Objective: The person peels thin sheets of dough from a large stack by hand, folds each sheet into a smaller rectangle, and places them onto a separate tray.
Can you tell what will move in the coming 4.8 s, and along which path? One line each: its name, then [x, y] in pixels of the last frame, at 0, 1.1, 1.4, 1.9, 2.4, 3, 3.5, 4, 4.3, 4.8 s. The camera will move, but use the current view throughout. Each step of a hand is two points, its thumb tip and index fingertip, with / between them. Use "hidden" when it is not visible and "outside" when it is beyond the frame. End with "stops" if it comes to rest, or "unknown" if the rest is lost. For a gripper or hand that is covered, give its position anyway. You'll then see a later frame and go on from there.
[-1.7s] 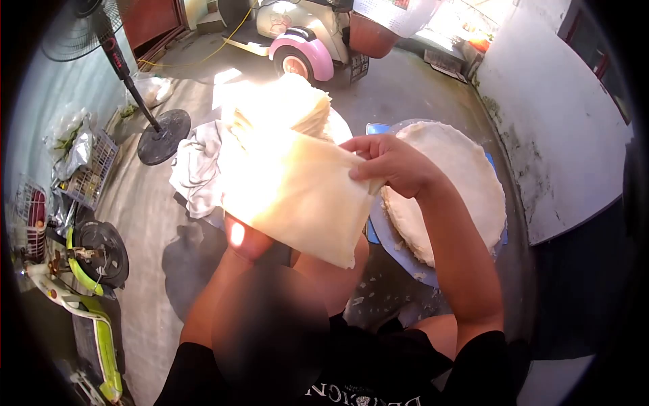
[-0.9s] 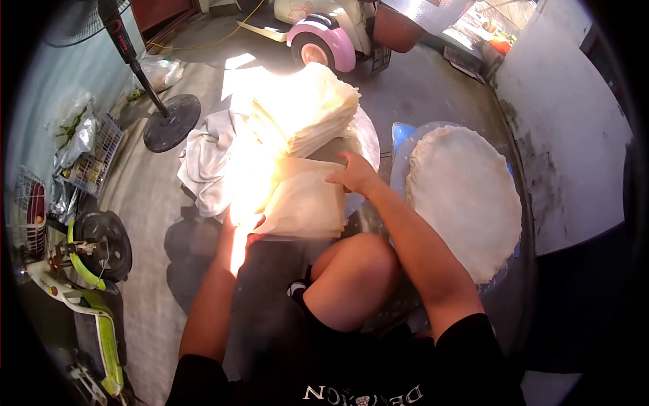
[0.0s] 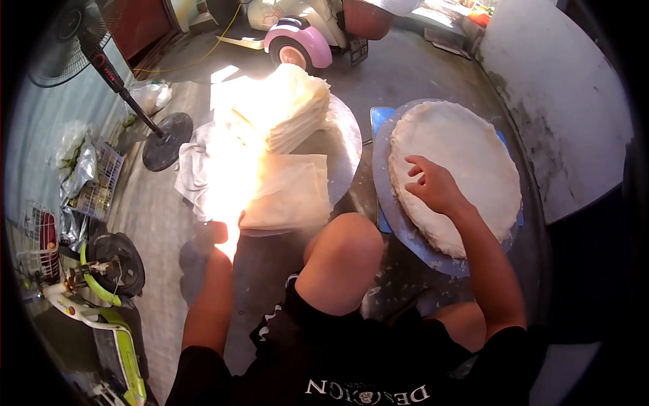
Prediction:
thin pale dough sheet: [456, 173] [456, 173] [456, 173] [456, 173] [456, 173] [456, 173] [453, 180] [457, 176] [465, 172] [441, 162]
left hand: [234, 216]/[221, 201] [291, 196]/[294, 175] [310, 202]/[315, 176] [500, 200]/[504, 179] [470, 202]/[472, 194] [469, 213]/[470, 209] [470, 221]/[472, 217] [475, 225]/[476, 221] [465, 186]/[467, 176] [466, 122]/[477, 129]
right hand: [410, 187]/[409, 160] [495, 229]/[494, 220] [502, 223]/[505, 217] [505, 225]/[508, 224] [508, 224]/[510, 224] [506, 215]/[508, 219] [508, 199]/[510, 200] [496, 180]/[495, 180] [496, 176]/[495, 178] [490, 190]/[491, 191]

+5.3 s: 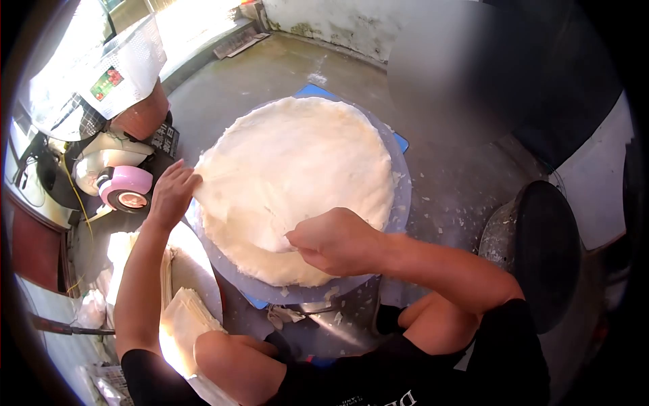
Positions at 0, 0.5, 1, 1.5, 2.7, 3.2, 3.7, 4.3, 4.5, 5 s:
thin pale dough sheet: [248, 218] [254, 297] [222, 307] [235, 210] [295, 201] [300, 198] [293, 194] [292, 201] [294, 203] [276, 214]
left hand: [193, 184]/[196, 181] [152, 331]/[151, 330] unknown
right hand: [305, 248]/[306, 248] [331, 361]/[323, 361] outside [354, 32]/[332, 30] [388, 173]/[389, 177] [406, 197]/[407, 195] [416, 191]/[405, 190] [414, 197]/[406, 197] [411, 196]/[404, 196] [377, 186]/[372, 182]

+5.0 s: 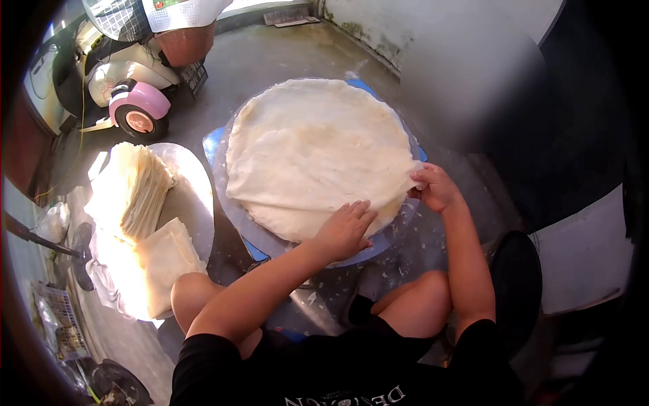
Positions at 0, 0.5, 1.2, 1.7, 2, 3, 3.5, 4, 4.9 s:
thin pale dough sheet: [316, 171] [296, 168] [299, 173] [317, 171] [335, 168] [327, 170] [323, 163] [205, 186] [164, 266]
left hand: [369, 244]/[373, 213] [351, 237]/[350, 210] [241, 195]/[243, 202] [263, 173]/[258, 173] [348, 205]/[347, 196] [312, 195]/[312, 169] [294, 183]/[282, 160] [177, 211]/[206, 199] [129, 291]/[134, 281]
right hand: [409, 177]/[403, 173] [323, 171]/[331, 169] [308, 186]/[320, 158] [289, 234]/[299, 200] [293, 234]/[298, 210] [348, 203]/[361, 199] [338, 179]/[341, 169] [202, 120]/[172, 110] [176, 229]/[175, 219]

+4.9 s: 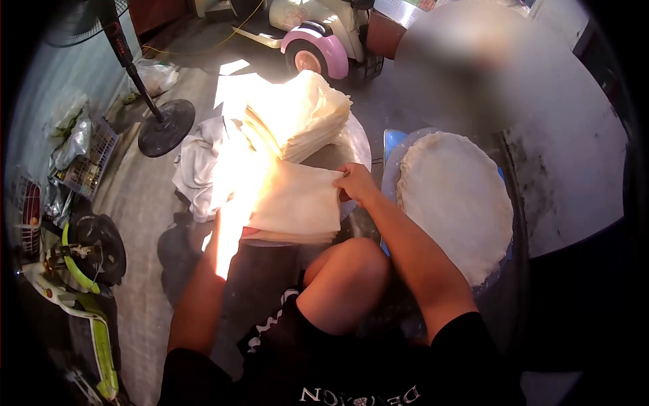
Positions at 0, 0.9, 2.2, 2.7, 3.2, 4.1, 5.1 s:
thin pale dough sheet: [456, 203] [456, 203] [456, 203] [458, 213] [460, 213] [451, 198] [445, 212]
left hand: [247, 198]/[254, 192] [296, 209]/[289, 184] [470, 254]/[470, 250] [471, 254]/[470, 251] [471, 257]/[469, 253] [467, 174]/[485, 166] [457, 165]/[463, 166]
right hand: [332, 182]/[332, 173] [464, 226]/[463, 221] [501, 247]/[501, 249] [500, 240]/[500, 244] [500, 234]/[500, 233] [477, 224]/[476, 206] [468, 258]/[483, 245]

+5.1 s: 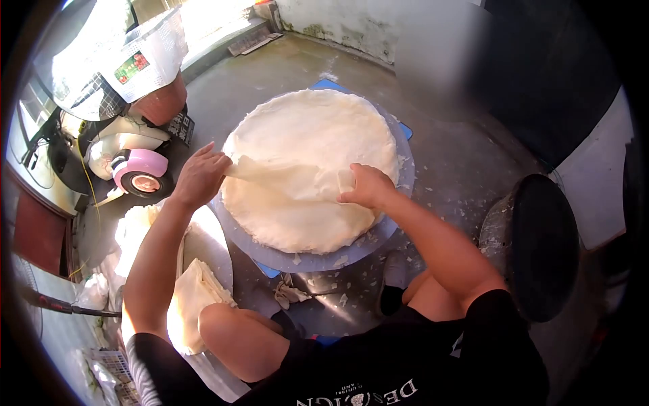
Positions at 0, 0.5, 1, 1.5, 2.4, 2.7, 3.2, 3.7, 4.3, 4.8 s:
thin pale dough sheet: [289, 188] [278, 223] [243, 266] [202, 265] [254, 133] [290, 199] [296, 179] [300, 171] [304, 173] [273, 187]
left hand: [223, 170]/[226, 166] [200, 234]/[200, 229] [141, 304]/[142, 292] [59, 288]/[57, 255] [159, 199]/[140, 190] [250, 276]/[251, 265] [234, 228]/[230, 204] [243, 215]/[223, 195] [227, 215]/[221, 211] [355, 226]/[352, 196]
right hand: [343, 201]/[353, 169] [343, 211]/[340, 198] [336, 294]/[329, 285] [330, 301]/[304, 282] [407, 66]/[410, 57] [401, 178]/[402, 174] [402, 169]/[405, 168] [387, 165]/[392, 165] [399, 169]/[398, 168] [390, 157]/[389, 152]

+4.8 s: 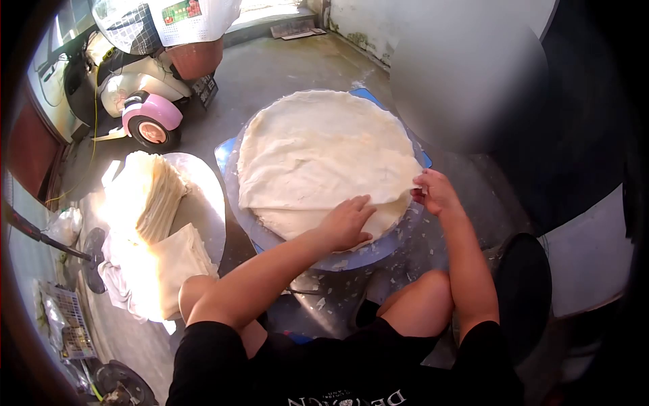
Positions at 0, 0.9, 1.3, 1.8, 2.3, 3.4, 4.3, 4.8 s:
thin pale dough sheet: [324, 175] [310, 181] [309, 176] [340, 169] [339, 171] [312, 158] [151, 278] [169, 272]
left hand: [366, 235]/[370, 206] [255, 206]/[254, 212] [247, 192]/[247, 199] [361, 202]/[358, 195] [333, 196]/[329, 172] [269, 174]/[262, 163] [127, 297]/[133, 281] [128, 271]/[138, 265]
right hand: [414, 181]/[413, 175] [329, 186]/[343, 158] [308, 195]/[322, 168] [361, 185]/[360, 193] [362, 190]/[367, 183] [324, 140]/[311, 128] [146, 227]/[141, 221] [181, 238]/[183, 221]

